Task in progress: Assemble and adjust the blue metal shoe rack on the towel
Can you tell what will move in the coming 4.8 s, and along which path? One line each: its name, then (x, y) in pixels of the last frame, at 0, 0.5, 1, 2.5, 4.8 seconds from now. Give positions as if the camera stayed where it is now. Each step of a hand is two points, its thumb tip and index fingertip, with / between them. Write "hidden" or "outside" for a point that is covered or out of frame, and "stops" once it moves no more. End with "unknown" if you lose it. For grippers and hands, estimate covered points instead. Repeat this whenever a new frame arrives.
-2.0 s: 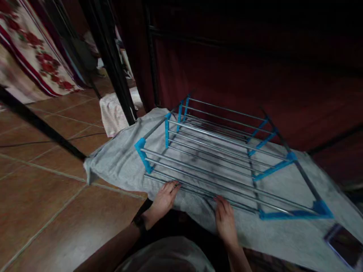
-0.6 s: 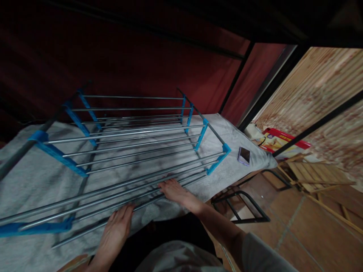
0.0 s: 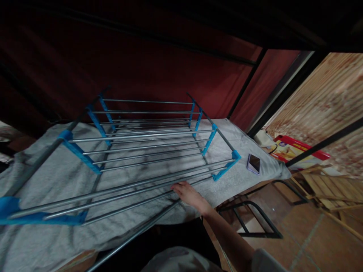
silver metal rod: (156, 218) (157, 202) (158, 198) (165, 200) (160, 198)
right hand: (175, 191)/(170, 191) (200, 191)/(196, 182) (193, 189)/(186, 183) (194, 193)/(189, 188) (163, 197)/(158, 194)

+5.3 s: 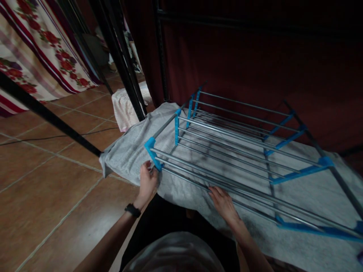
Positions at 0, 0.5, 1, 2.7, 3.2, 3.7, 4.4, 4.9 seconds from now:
metal shoe rack with blue connectors: (228, 153) (230, 155) (232, 156) (220, 146) (219, 146) (218, 143) (229, 143) (229, 142)
silver metal rod: (210, 190) (213, 193) (215, 194) (214, 190) (213, 190) (222, 192) stops
left hand: (156, 172)/(155, 166) (162, 172)/(163, 168) (163, 176)/(164, 171) unknown
right hand: (212, 195)/(207, 189) (212, 197)/(208, 191) (215, 198)/(210, 192) (285, 231)/(292, 219) (286, 231)/(289, 217) (349, 241)/outside (357, 233)/outside (350, 229)/(362, 219)

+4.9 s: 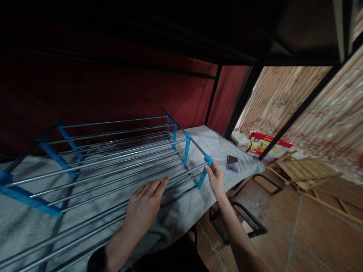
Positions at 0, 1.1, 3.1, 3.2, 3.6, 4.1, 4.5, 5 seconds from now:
metal shoe rack with blue connectors: (125, 166) (124, 166) (132, 175) (134, 173) (133, 174) (131, 171) stops
silver metal rod: (142, 218) (142, 218) (140, 225) (141, 223) (135, 227) (131, 237) (135, 233) (132, 228)
left hand: (155, 192)/(168, 180) (153, 194)/(168, 181) (132, 214)/(141, 206) (134, 212)/(143, 204) (139, 230)/(147, 216) (133, 243)/(140, 230) (138, 234)/(145, 222) (137, 229)/(145, 217)
right hand: (206, 167)/(208, 158) (207, 168)/(208, 159) (200, 175)/(209, 159) (199, 175)/(210, 159) (201, 175)/(211, 159) (205, 185)/(203, 175) (204, 188)/(199, 180) (204, 188)/(200, 184)

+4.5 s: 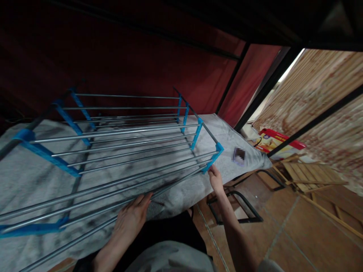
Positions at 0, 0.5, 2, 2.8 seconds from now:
metal shoe rack with blue connectors: (139, 147) (139, 147) (144, 156) (137, 157)
left hand: (147, 203)/(153, 194) (146, 198)/(152, 190) (151, 199)/(156, 191) (26, 259)/(16, 252)
right hand: (210, 173)/(206, 166) (210, 174)/(206, 169) (69, 242)/(50, 228) (37, 246)/(33, 239)

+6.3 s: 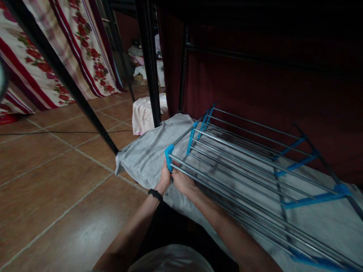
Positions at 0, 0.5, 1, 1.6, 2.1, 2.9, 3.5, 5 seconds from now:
metal shoe rack with blue connectors: (237, 170) (246, 169) (258, 167) (257, 159) (256, 160) (257, 162) (246, 167) (248, 164)
silver metal rod: (220, 206) (212, 199) (229, 205) stops
right hand: (172, 174)/(172, 171) (173, 177)/(175, 171) outside outside outside outside outside outside

